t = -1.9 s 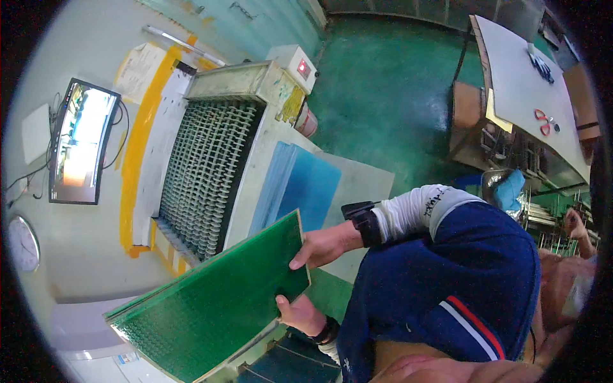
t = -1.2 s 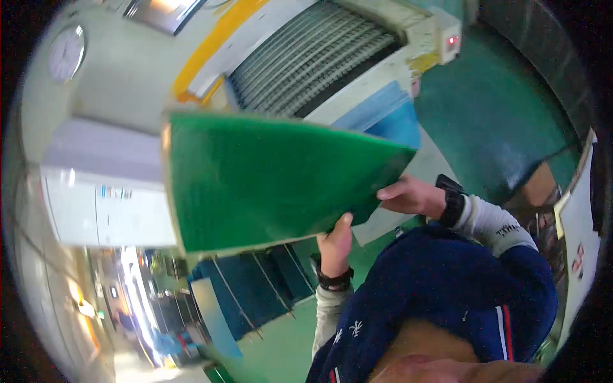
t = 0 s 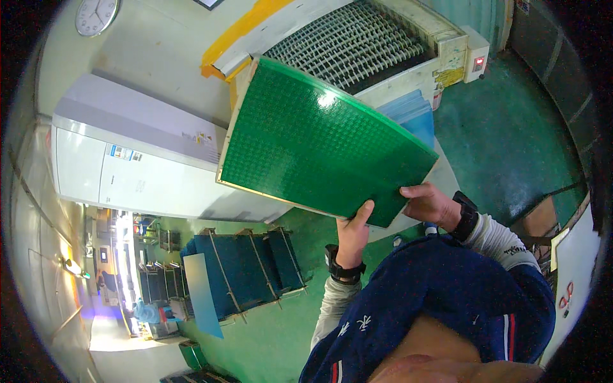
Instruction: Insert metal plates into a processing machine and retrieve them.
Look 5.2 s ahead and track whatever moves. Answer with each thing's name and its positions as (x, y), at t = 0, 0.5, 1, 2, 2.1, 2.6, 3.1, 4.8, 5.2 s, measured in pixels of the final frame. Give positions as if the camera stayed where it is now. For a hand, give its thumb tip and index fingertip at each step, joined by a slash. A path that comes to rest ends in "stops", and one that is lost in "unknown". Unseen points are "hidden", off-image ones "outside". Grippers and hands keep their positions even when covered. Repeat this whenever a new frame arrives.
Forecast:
left hand: (369, 202)/(364, 192) (372, 200)/(365, 186) (371, 198)/(360, 182) stops

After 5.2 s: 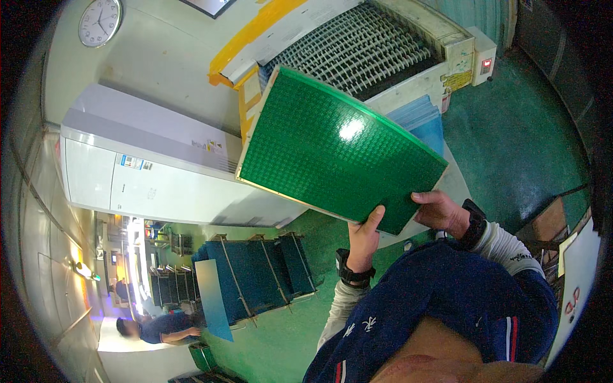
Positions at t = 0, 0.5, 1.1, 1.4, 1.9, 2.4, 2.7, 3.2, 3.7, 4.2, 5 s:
stack of green circuit boards: (335, 152) (335, 152) (337, 154) (337, 155) (335, 155) (334, 155) (333, 155) (334, 153) (333, 152) (329, 151) (350, 138)
right hand: (413, 195)/(397, 188) (413, 194)/(397, 187) (415, 198)/(398, 188) (416, 198)/(398, 189) (413, 199)/(395, 190) (411, 197)/(393, 189) (410, 196)/(393, 188) (411, 194)/(394, 186) (412, 196)/(394, 187) (422, 180)/(403, 171) (432, 178)/(421, 166)

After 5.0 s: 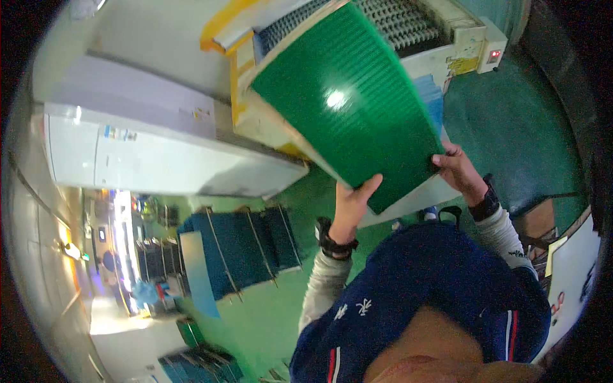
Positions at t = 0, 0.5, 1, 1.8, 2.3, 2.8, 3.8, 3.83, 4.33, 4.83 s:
stack of green circuit boards: (352, 107) (405, 104) (404, 103) (365, 123) (359, 130) (360, 130) (439, 210) (441, 215) (396, 195) (359, 179)
left hand: (374, 177)/(362, 158) (397, 177)/(394, 167) (393, 183)/(389, 170) (379, 189)/(374, 174) (368, 186)/(367, 177) (367, 190)/(362, 175) (385, 206)/(389, 187) (387, 207)/(392, 187) (382, 204)/(383, 189) (352, 211)/(350, 209)
right hand: (435, 158)/(424, 144) (439, 170)/(430, 151) (437, 168)/(430, 153) (424, 174)/(419, 167) (421, 177)/(411, 166) (421, 186)/(413, 173) (417, 170)/(414, 150) (417, 168)/(413, 150) (409, 177)/(407, 165) (404, 190)/(411, 191)

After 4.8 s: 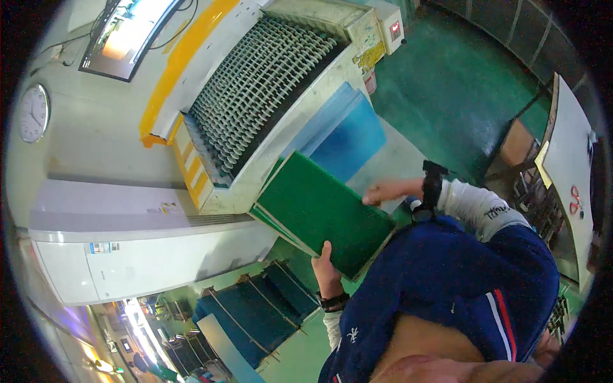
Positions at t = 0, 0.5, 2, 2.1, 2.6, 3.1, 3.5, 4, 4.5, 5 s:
stack of green circuit boards: (321, 213) (321, 251) (366, 235) stops
blue metal plate: (349, 144) (349, 144) (349, 144) (349, 144) (333, 165) (329, 176) (248, 94) (253, 81) (232, 92) (232, 92)
left hand: (327, 243)/(326, 241) (323, 268)/(325, 267) (362, 248)/(365, 246) (362, 248)/(364, 248) (365, 250)/(365, 245) (362, 249)/(365, 246) (369, 255)/(364, 247) (369, 252)/(369, 247) (363, 249)/(365, 246) (363, 251)/(365, 248)
right hand: (366, 201)/(374, 198) (368, 116)/(368, 99) (336, 145)/(324, 142) (335, 146)/(324, 143) (333, 149)/(323, 147) (331, 158)/(330, 152) (293, 73)/(292, 72) (278, 85)/(281, 91) (319, 153)/(318, 151) (329, 159)/(319, 155)

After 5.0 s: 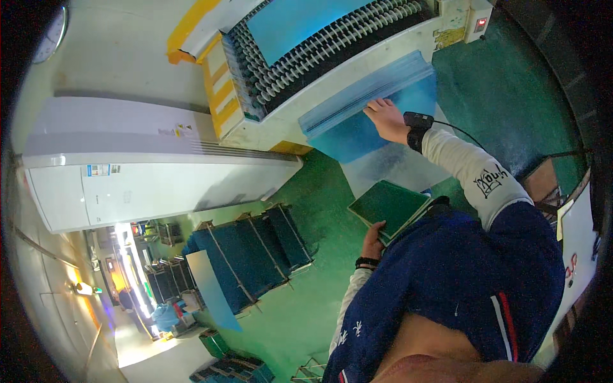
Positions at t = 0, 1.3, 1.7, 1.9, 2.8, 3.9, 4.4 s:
blue metal plate: (364, 132) (369, 142) (344, 60) (355, 57) (344, 37) (325, 36) (325, 36)
right hand: (378, 121)/(370, 113) (388, 126)/(391, 122) (418, 53)/(410, 52) (409, 71)/(404, 70) (368, 61)/(368, 64) (386, 118)/(375, 106) (392, 128)/(377, 116)

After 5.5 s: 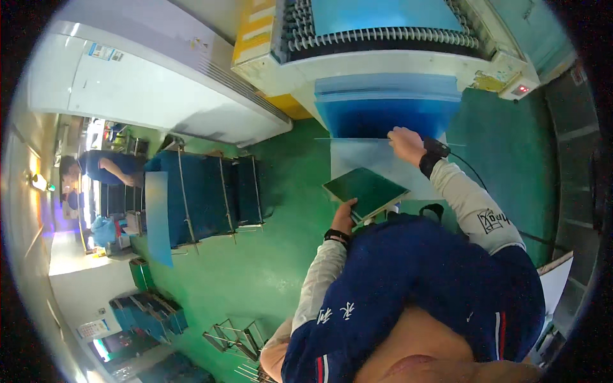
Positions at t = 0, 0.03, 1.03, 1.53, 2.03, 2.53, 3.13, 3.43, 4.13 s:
stack of green circuit boards: (365, 191) (363, 192) (263, 176) (240, 177) (256, 177) (275, 168) (288, 162) (288, 162) (293, 173)
blue metal plate: (383, 140) (383, 139) (378, 114) (416, 55) (421, 54) (419, 38) (420, 33) (417, 31) (412, 24)
left hand: (356, 198)/(358, 197) (355, 198)/(357, 197) (284, 213)/(286, 205) (264, 218)/(254, 201) (275, 225)/(265, 206) (286, 220)/(281, 203) (297, 214)/(288, 196) (299, 216)/(288, 198) (301, 222)/(291, 206)
right hand: (392, 143)/(394, 141) (392, 142)/(394, 140) (406, 111)/(411, 105) (438, 108)/(435, 105) (424, 108)/(420, 107) (416, 85)/(414, 86) (411, 76)/(408, 77) (410, 73)/(408, 75) (400, 74)/(397, 78)

